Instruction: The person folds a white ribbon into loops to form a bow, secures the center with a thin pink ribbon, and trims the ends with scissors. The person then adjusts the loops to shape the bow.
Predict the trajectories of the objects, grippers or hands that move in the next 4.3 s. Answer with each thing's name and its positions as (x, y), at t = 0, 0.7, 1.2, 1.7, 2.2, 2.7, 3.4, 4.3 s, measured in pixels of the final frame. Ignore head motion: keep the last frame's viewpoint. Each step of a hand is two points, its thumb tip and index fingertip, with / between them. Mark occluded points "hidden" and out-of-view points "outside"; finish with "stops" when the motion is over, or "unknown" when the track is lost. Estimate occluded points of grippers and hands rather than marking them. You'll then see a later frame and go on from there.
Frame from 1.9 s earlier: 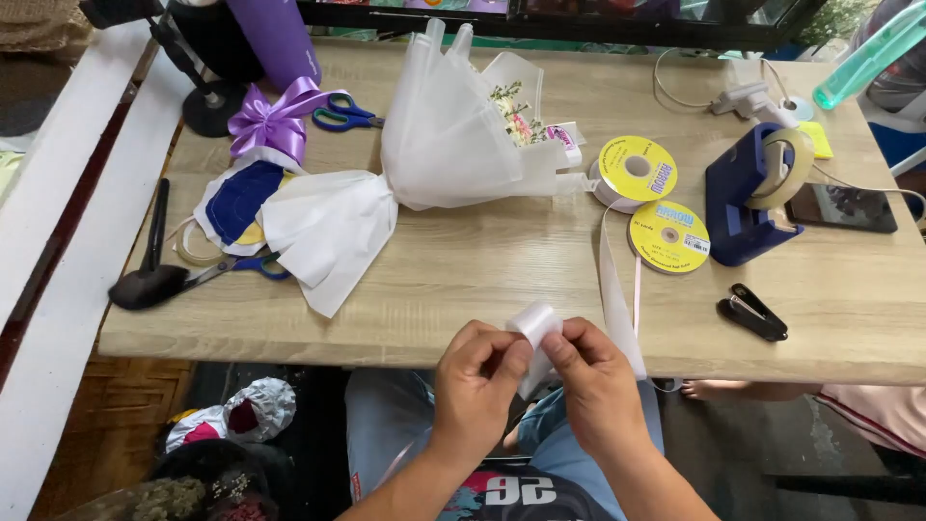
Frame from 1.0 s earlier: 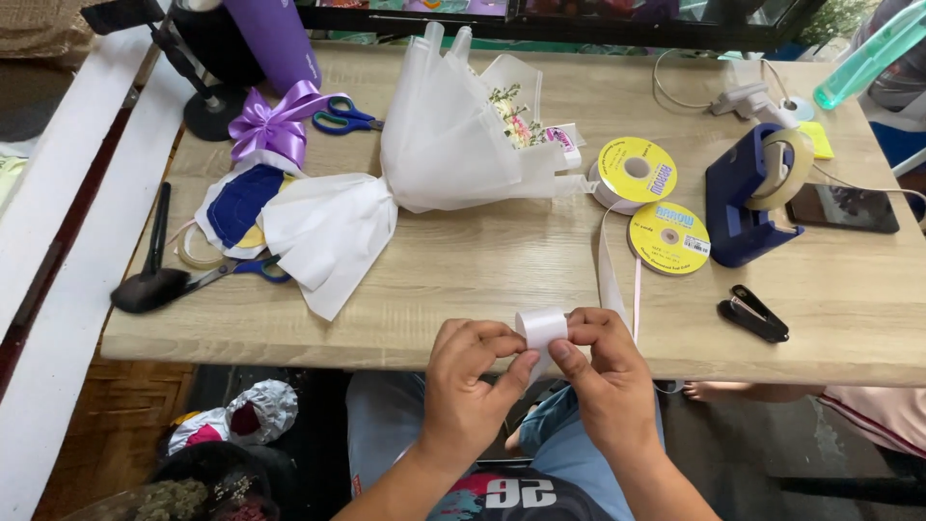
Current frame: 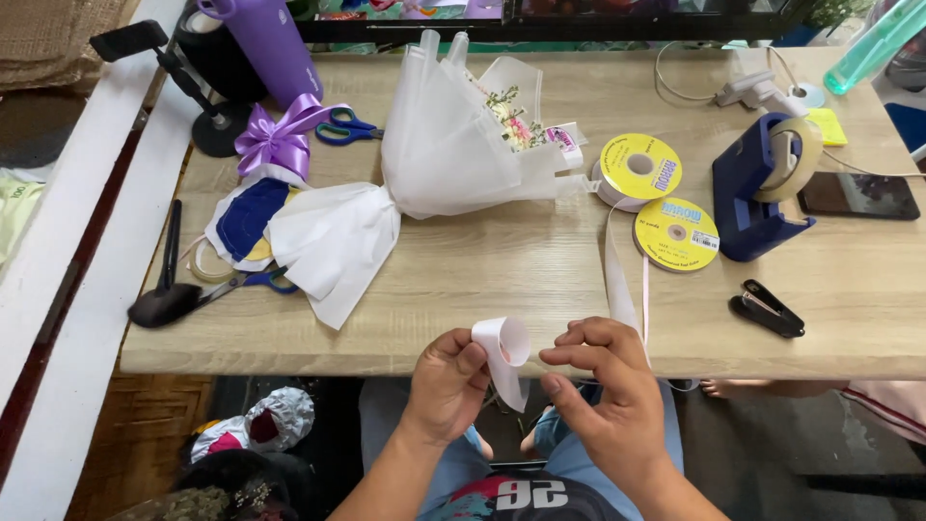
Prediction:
white satin ribbon: (502, 349) (525, 346) (525, 345) (526, 345) (523, 347) (531, 349) (539, 357) (536, 345)
left hand: (477, 350)/(486, 346) (515, 359)/(507, 366) (527, 357)/(520, 362) (526, 359)/(518, 361) (523, 356)/(515, 356) (536, 365)/(521, 375) (543, 374)/(517, 382) (531, 357)/(516, 363)
right hand: (549, 374)/(548, 357) (544, 361)/(545, 357) (546, 359)/(549, 347) (547, 360)/(551, 360) (539, 363)/(548, 363) (550, 359)/(554, 358) (552, 368)/(562, 365) (542, 356)/(556, 355)

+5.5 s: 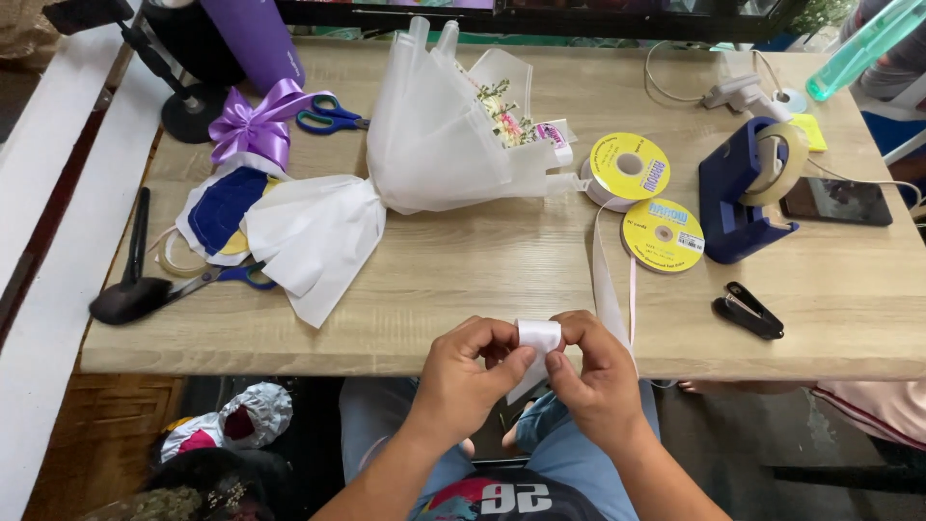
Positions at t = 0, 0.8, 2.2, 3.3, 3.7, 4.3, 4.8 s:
left hand: (528, 354)/(522, 351) (536, 356)/(523, 361) (529, 364)/(526, 360) (526, 357)/(521, 362) (531, 355)/(526, 364) (528, 356)/(524, 364) (540, 369)/(528, 365)

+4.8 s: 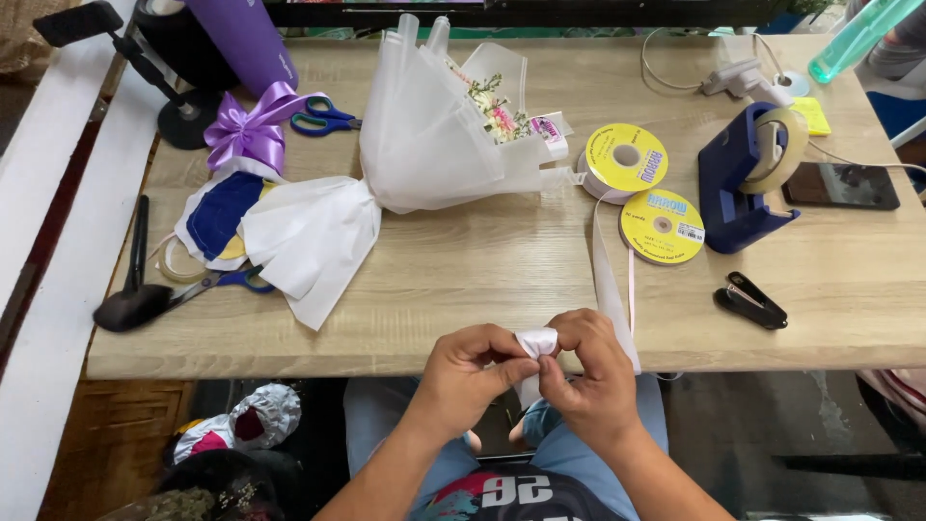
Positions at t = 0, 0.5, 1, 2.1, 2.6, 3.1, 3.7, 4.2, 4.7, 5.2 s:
white satin ribbon: (537, 344) (538, 350) (537, 355) (529, 334) (532, 332) (527, 318) (519, 329) (526, 342) (548, 351) (551, 349)
left hand: (536, 366)/(524, 362) (537, 375)/(524, 366) (541, 377)/(520, 366) (527, 343)/(515, 351) (533, 348)/(529, 342) (520, 322)/(519, 313) (513, 319)/(514, 316) (524, 339)/(517, 339) (540, 346)/(534, 357) (532, 340)/(530, 352)
right hand: (541, 353)/(553, 353) (542, 368)/(548, 362) (548, 371)/(552, 360) (551, 376)/(541, 335) (542, 349)/(546, 349) (531, 350)/(544, 343) (530, 410)/(531, 390) (594, 399)/(563, 396) (562, 350)/(607, 318) (560, 350)/(565, 349)

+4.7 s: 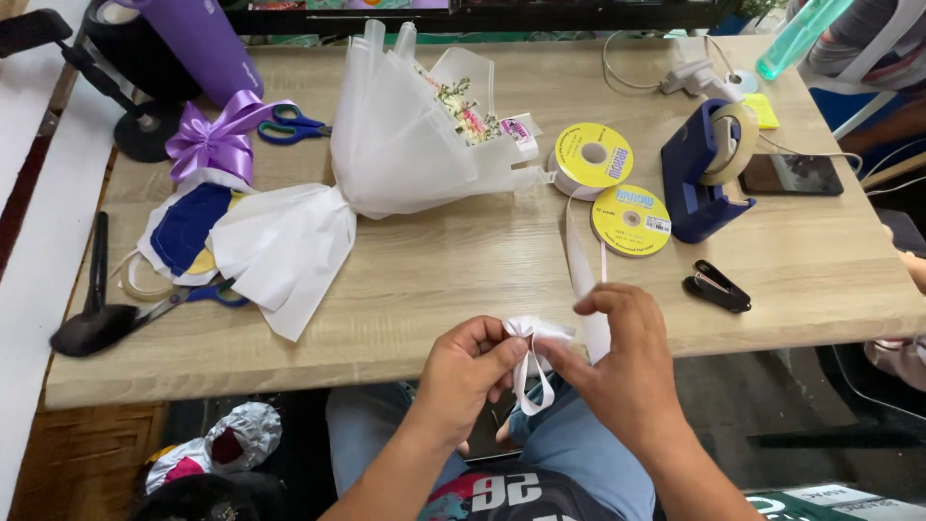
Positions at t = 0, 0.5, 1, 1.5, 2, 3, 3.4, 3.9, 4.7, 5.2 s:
left hand: (522, 342)/(516, 352) (514, 336)/(512, 348) (517, 333)/(512, 345) (522, 342)/(519, 351) (529, 355)/(515, 365) (524, 359)/(510, 369) (527, 365)/(512, 372) (520, 358)/(523, 360) (526, 357)/(528, 362) (533, 361)/(527, 365)
right hand: (543, 344)/(584, 309) (541, 344)/(546, 343) (534, 342)/(545, 349) (543, 344)/(543, 346) (541, 355)/(547, 352) (538, 364)/(545, 359) (539, 366)/(545, 357) (542, 366)/(543, 359) (545, 365)/(549, 363) (546, 369)/(564, 367)

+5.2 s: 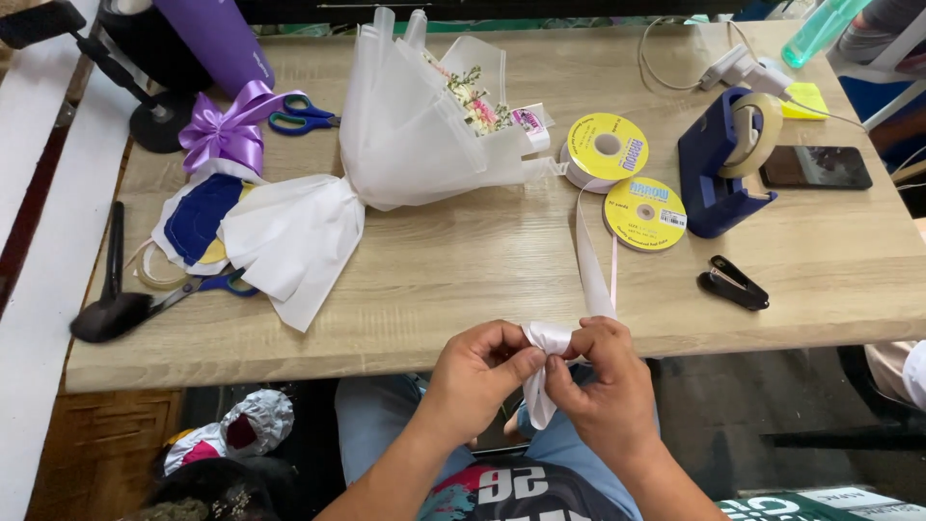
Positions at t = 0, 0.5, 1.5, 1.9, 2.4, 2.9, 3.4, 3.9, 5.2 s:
white satin ribbon: (544, 355) (542, 353) (525, 341) (530, 350) (543, 363) (541, 356) (539, 366) (522, 373) (500, 312)
left hand: (540, 355)/(534, 359) (537, 350)/(539, 357) (515, 341)/(515, 345) (521, 345)/(515, 356) (535, 361)/(525, 369) (530, 356)/(532, 354) (525, 363)/(536, 362) (506, 376)/(492, 374) (477, 321)/(491, 315)
right hand: (553, 364)/(572, 361) (551, 357)/(564, 361) (550, 391)/(531, 348) (562, 378)/(533, 352) (578, 391)/(540, 365) (568, 405)/(542, 365) (598, 347)/(561, 300) (590, 360)/(599, 351) (528, 294)/(541, 300)

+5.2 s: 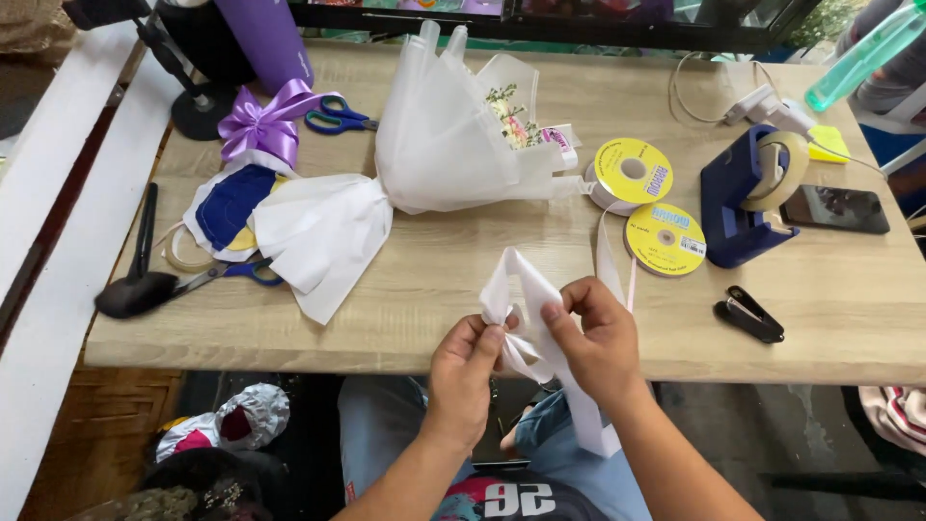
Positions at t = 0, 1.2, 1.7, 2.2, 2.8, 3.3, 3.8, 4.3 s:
left hand: (498, 329)/(511, 324) (509, 326)/(512, 329) stops
right hand: (549, 306)/(562, 313) (534, 336)/(542, 337) (532, 331)/(537, 336) (534, 339)/(531, 331) (539, 338)/(544, 338) (541, 336)/(544, 332) (533, 340)/(539, 334) (530, 335)/(536, 343)

